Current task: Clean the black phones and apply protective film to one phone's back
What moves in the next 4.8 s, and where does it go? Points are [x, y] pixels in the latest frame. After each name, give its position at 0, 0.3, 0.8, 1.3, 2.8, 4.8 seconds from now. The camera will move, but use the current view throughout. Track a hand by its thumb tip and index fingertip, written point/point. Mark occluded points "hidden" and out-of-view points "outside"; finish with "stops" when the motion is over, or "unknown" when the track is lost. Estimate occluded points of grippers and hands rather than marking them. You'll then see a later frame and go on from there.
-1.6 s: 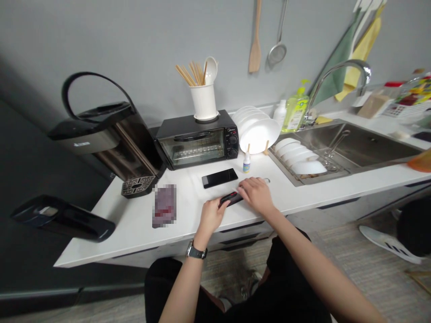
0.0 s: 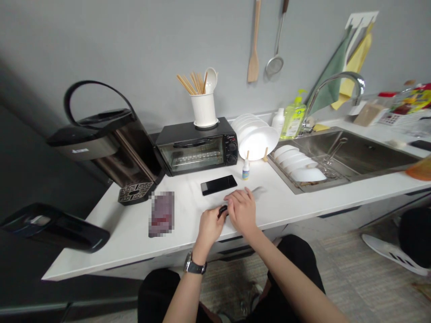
black phone with large camera module: [225, 209] [228, 207] [242, 200] [242, 201] [240, 205] [234, 195]
gray cleaning cloth: [257, 193] [255, 191] [238, 198] [239, 199] [269, 190] [246, 171]
left hand: [224, 211]/[226, 216] [223, 211]/[226, 216] [220, 214]/[224, 219] [221, 214]/[225, 217] [228, 211]/[229, 211] [234, 203]/[238, 204]
right hand: [228, 200]/[223, 203] [230, 199]/[230, 202] [213, 211]/[211, 209] [216, 209]/[211, 208] [249, 193]/[244, 194] [224, 194]/[226, 181]

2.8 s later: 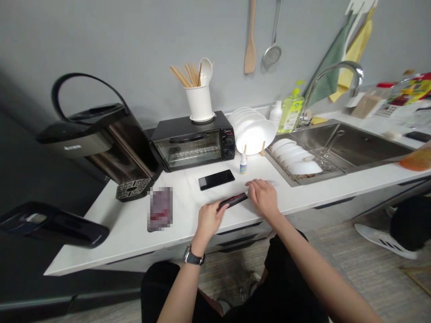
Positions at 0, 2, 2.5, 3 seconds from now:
black phone with large camera module: [238, 198] [230, 188] [228, 193] [226, 195]
gray cleaning cloth: [265, 183] [242, 164] [253, 175] [251, 174]
left hand: [226, 204]/[227, 204] [231, 197]/[235, 197] stops
right hand: [246, 187]/[241, 187] [221, 188]/[223, 175] [220, 190]/[214, 179] [219, 190]/[214, 185]

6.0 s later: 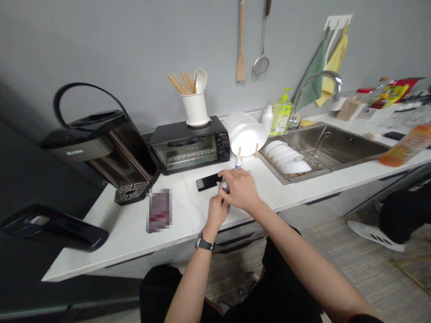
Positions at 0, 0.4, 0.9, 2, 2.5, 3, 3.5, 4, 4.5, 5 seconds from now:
black phone with large camera module: [226, 188] [232, 198] [241, 195] [231, 197] [237, 194] [237, 195] [238, 192] [231, 198] [232, 197] [240, 194]
gray cleaning cloth: [224, 184] [247, 186] [231, 193] [254, 182] [240, 188] [230, 194] [239, 187] [244, 180] [250, 181] [213, 204]
left hand: [229, 195]/[230, 202] [226, 202]/[226, 199] [221, 205]/[223, 208] [224, 201]/[226, 202] [221, 203]/[224, 208] [217, 206]/[222, 210] [221, 203]/[227, 205] [225, 201]/[229, 201] [226, 201]/[230, 199] [222, 204]/[227, 204]
right hand: [218, 186]/[219, 183] [250, 179]/[243, 185] [208, 210]/[207, 197] [233, 185]/[231, 186] [218, 198]/[214, 194] [208, 208]/[202, 200] [219, 199]/[212, 189] [235, 184]/[233, 190] [237, 184]/[237, 190] [212, 210]/[210, 192]

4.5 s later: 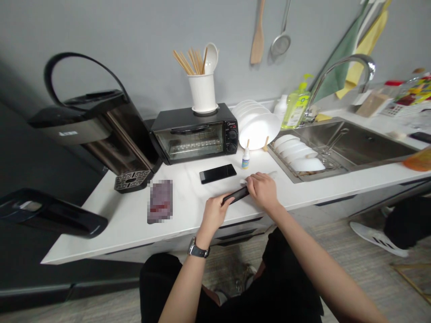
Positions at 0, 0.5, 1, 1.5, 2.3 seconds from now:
black phone with large camera module: [239, 193] [247, 190] stops
gray cleaning cloth: [259, 177] [219, 199] [235, 191] [238, 191] [247, 188]
left hand: [232, 197]/[236, 195] [228, 199]/[232, 199] [223, 202]/[229, 205] [228, 199]/[232, 200] [228, 201]/[232, 205]
right hand: [245, 179]/[244, 186] [217, 206]/[215, 186] [213, 210]/[208, 195] [213, 208]/[212, 196] [219, 204]/[220, 192]

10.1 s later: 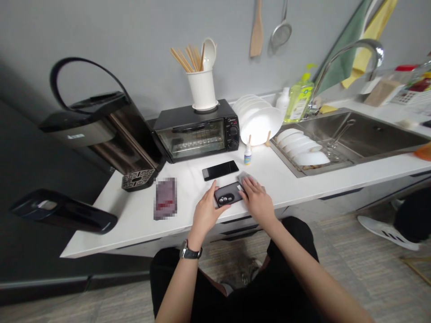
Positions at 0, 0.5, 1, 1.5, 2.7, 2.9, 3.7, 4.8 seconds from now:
black phone with large camera module: [230, 193] [236, 192] [239, 191] [233, 193] [234, 194] [234, 192] [240, 191] [235, 193]
gray cleaning cloth: [245, 180] [229, 187] [224, 187] [241, 180] [249, 183] [233, 179] [221, 189] [255, 183]
right hand: [243, 189]/[241, 182] [245, 198]/[234, 191] [221, 207]/[214, 193] [228, 200]/[233, 183] [248, 199]/[247, 186] [228, 199]/[230, 184] [215, 211]/[217, 194] [251, 200]/[252, 187]

